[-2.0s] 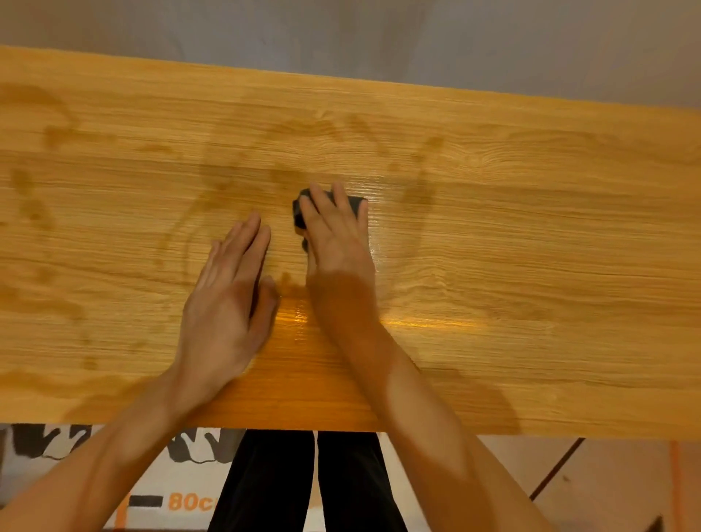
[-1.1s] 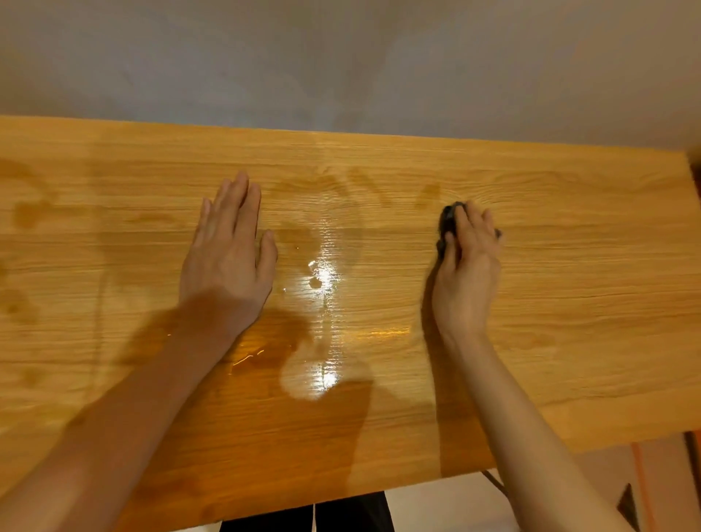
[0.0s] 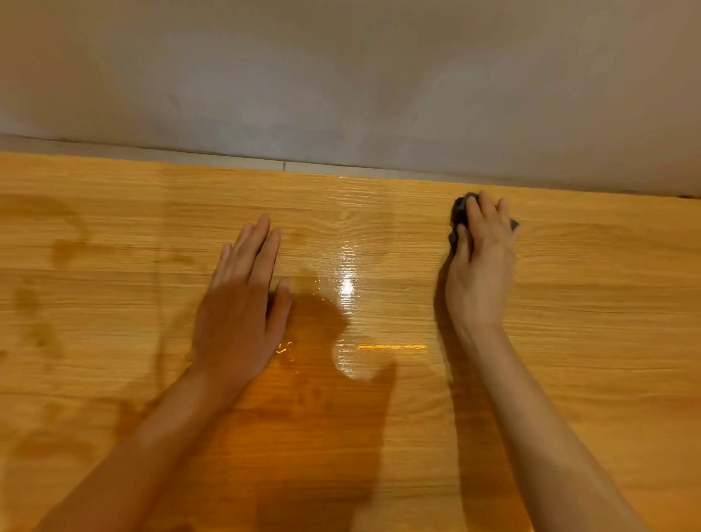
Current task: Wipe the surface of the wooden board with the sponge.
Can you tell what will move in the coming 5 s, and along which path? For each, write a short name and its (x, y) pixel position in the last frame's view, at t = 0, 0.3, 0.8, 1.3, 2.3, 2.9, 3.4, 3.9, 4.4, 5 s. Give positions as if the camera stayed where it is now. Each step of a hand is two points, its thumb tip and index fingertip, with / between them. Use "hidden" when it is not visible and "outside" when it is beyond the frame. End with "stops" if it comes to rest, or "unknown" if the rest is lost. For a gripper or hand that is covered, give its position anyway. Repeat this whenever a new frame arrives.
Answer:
dark sponge: (482, 222) (379, 206) (356, 183) (331, 165) (397, 168) (376, 170) (232, 210) (234, 250) (248, 279) (294, 231)
left hand: (284, 275)/(273, 227) (283, 259)/(269, 213) (270, 221)/(256, 177) (266, 223)/(255, 184) (166, 248)/(158, 207) (137, 263)/(124, 221) (137, 260)/(120, 216) (137, 261)/(123, 218) (140, 261)/(126, 214) (132, 262)/(124, 216)
right hand: (467, 229)/(470, 198) (373, 224)/(363, 187) (350, 202)/(343, 161) (311, 171)/(318, 169) (381, 155)/(382, 169) (364, 152)/(365, 179) (214, 234)/(213, 197) (216, 273)/(217, 231) (226, 301)/(230, 259) (275, 241)/(279, 208)

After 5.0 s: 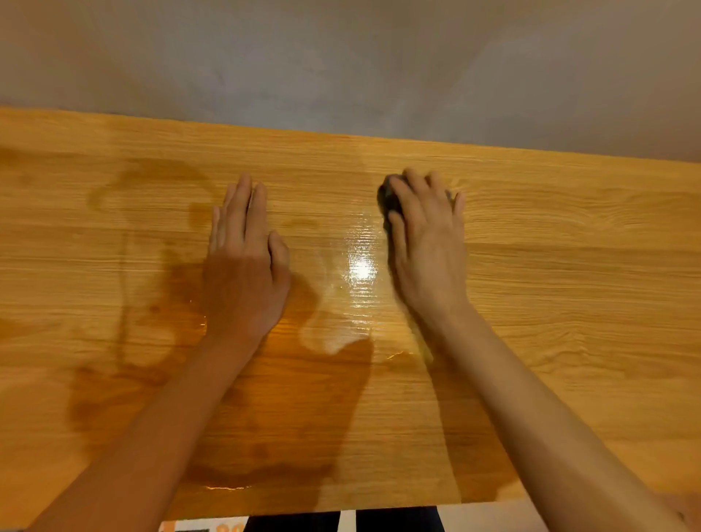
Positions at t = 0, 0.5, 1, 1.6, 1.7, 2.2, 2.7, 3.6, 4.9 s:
dark sponge: (415, 200) (443, 201) (497, 253) (505, 270) (416, 269) (457, 288) (461, 313) (490, 387) (355, 456)
left hand: (261, 229)/(251, 185) (267, 227)/(250, 185) (269, 227)/(251, 184) (267, 228)/(253, 184) (272, 254)/(261, 207) (253, 337)/(240, 288) (251, 341)/(239, 293) (252, 338)/(241, 292) (222, 435)/(221, 377)
right hand: (399, 209)/(397, 178) (431, 210)/(430, 171) (478, 256)/(480, 225) (481, 274)/(491, 243) (391, 277)/(400, 243) (433, 294)/(445, 259) (437, 324)/(448, 287) (468, 403)/(469, 360) (336, 469)/(338, 433)

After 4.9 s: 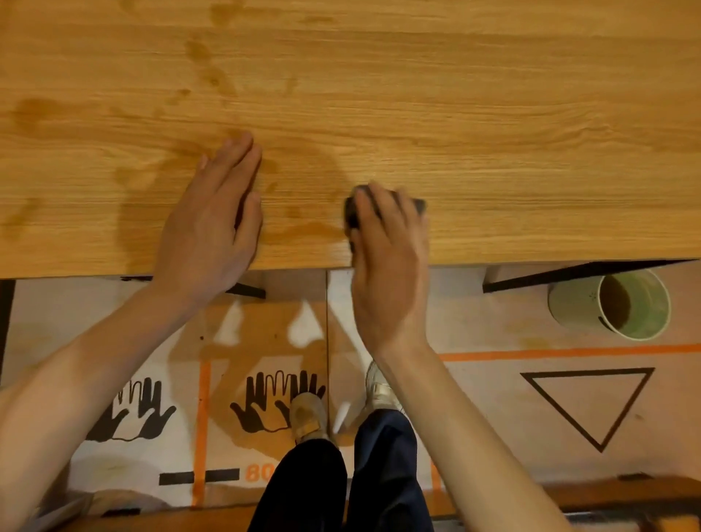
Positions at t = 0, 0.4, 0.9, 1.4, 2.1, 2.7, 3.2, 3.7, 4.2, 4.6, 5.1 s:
dark sponge: (384, 214) (442, 229) (377, 250) (366, 252) (284, 230) (214, 197) (260, 163) (232, 105) (219, 77) (269, 131) (303, 97)
left hand: (255, 186)/(250, 142) (251, 185)/(246, 140) (251, 187)/(245, 141) (140, 165)/(139, 124) (143, 166)/(142, 123) (144, 166)/(143, 123) (149, 173)/(145, 124) (148, 173)/(150, 130) stops
right hand: (367, 231)/(367, 189) (425, 236)/(431, 207) (362, 260)/(358, 232) (357, 266)/(345, 240) (264, 247)/(259, 212) (191, 217)/(191, 180) (233, 180)/(240, 145) (227, 140)/(197, 85) (195, 89)/(189, 71) (260, 160)/(231, 119) (286, 115)/(274, 94)

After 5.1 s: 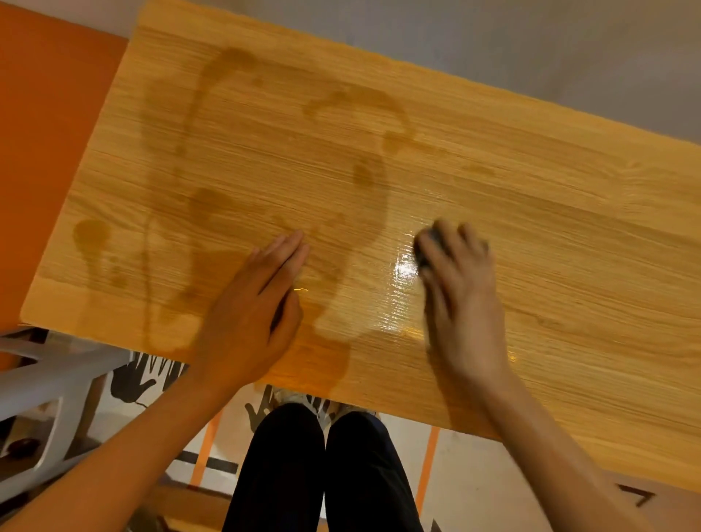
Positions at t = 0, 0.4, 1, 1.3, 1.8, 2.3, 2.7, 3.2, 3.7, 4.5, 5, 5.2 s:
dark sponge: (450, 253) (448, 288) (399, 186) (375, 239) (433, 206) (434, 165) (397, 121) (377, 93) (379, 79) (481, 79) (361, 54) (450, 75)
left hand: (295, 288)/(303, 244) (299, 291)/(307, 244) (291, 160)/(290, 111) (292, 161)/(291, 115) (291, 161)/(289, 117) (292, 164)/(291, 118) (293, 170)/(290, 122) (295, 162)/(291, 121) stops
right hand: (429, 265)/(421, 236) (424, 302)/(423, 263) (378, 195)/(377, 167) (351, 251)/(353, 211) (411, 220)/(418, 185) (413, 175)/(420, 145) (374, 134)/(376, 105) (354, 99)/(355, 79) (359, 102)/(360, 61) (462, 45)/(471, 93) (337, 14)/(353, 58) (440, 38)/(446, 82)

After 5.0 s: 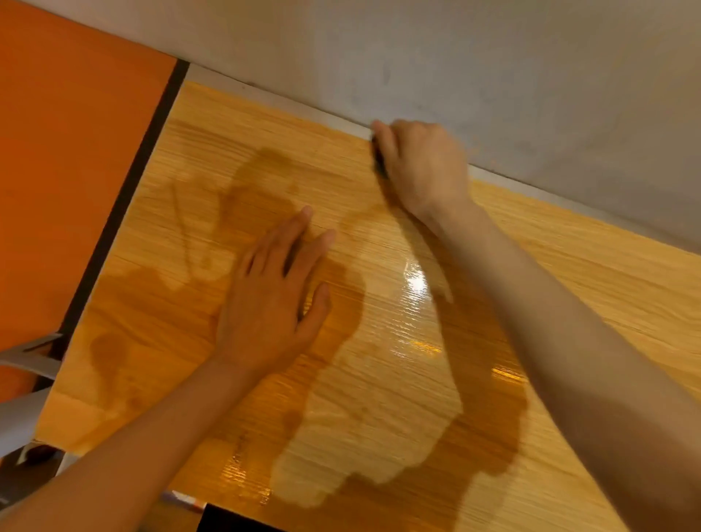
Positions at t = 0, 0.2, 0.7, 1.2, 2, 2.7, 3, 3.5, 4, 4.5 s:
dark sponge: (405, 155) (503, 188) (394, 150) (319, 197) (334, 149) (340, 279) (382, 235) (387, 207) (339, 240) (297, 301)
left hand: (323, 281)/(323, 228) (323, 281)/(323, 230) (216, 245)/(209, 196) (217, 244)/(210, 193) (215, 240)/(210, 190) (216, 241)/(210, 189) (217, 241)/(210, 193) (214, 241)/(209, 191) stops
right hand: (383, 119)/(395, 153) (496, 151)/(497, 190) (369, 123)/(381, 147) (292, 205)/(300, 170) (307, 150)/(325, 120) (317, 289)/(326, 244) (359, 240)/(379, 203) (358, 196)/(385, 171) (313, 235)/(334, 205) (267, 297)/(294, 263)

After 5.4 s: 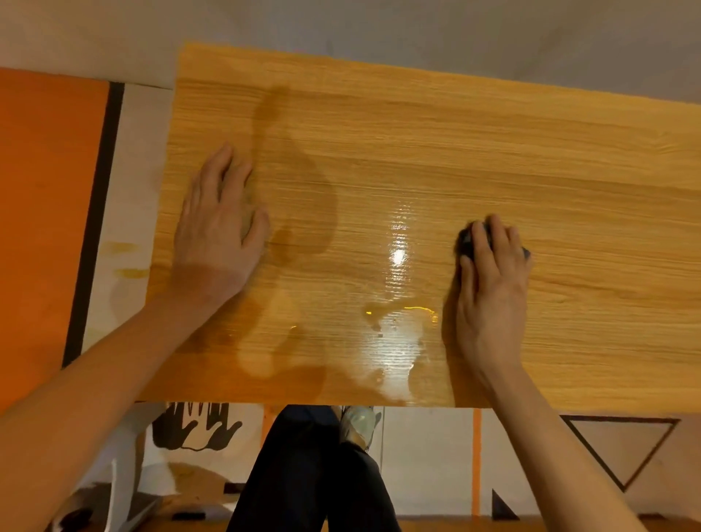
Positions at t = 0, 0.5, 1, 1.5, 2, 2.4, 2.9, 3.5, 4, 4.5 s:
dark sponge: (493, 248) (350, 262) (332, 294) (323, 318) (333, 339) (381, 357) (436, 392) (368, 383) (389, 393) (404, 399)
left hand: (260, 204)/(245, 160) (269, 296)/(256, 246) (270, 292)/(255, 246) (267, 289)/(254, 244) (269, 289)/(256, 243) (268, 291)/(256, 245) (260, 324)/(255, 274) (256, 323)/(252, 272) (187, 319)/(190, 274) (180, 313)/(192, 274)
right hand: (470, 256)/(479, 222) (333, 279)/(329, 241) (309, 309)/(310, 271) (308, 336)/(300, 301) (310, 355)/(312, 318) (356, 361)/(372, 329) (418, 387)/(428, 357) (344, 376)/(348, 357) (366, 396)/(375, 365) (386, 399)/(392, 358)

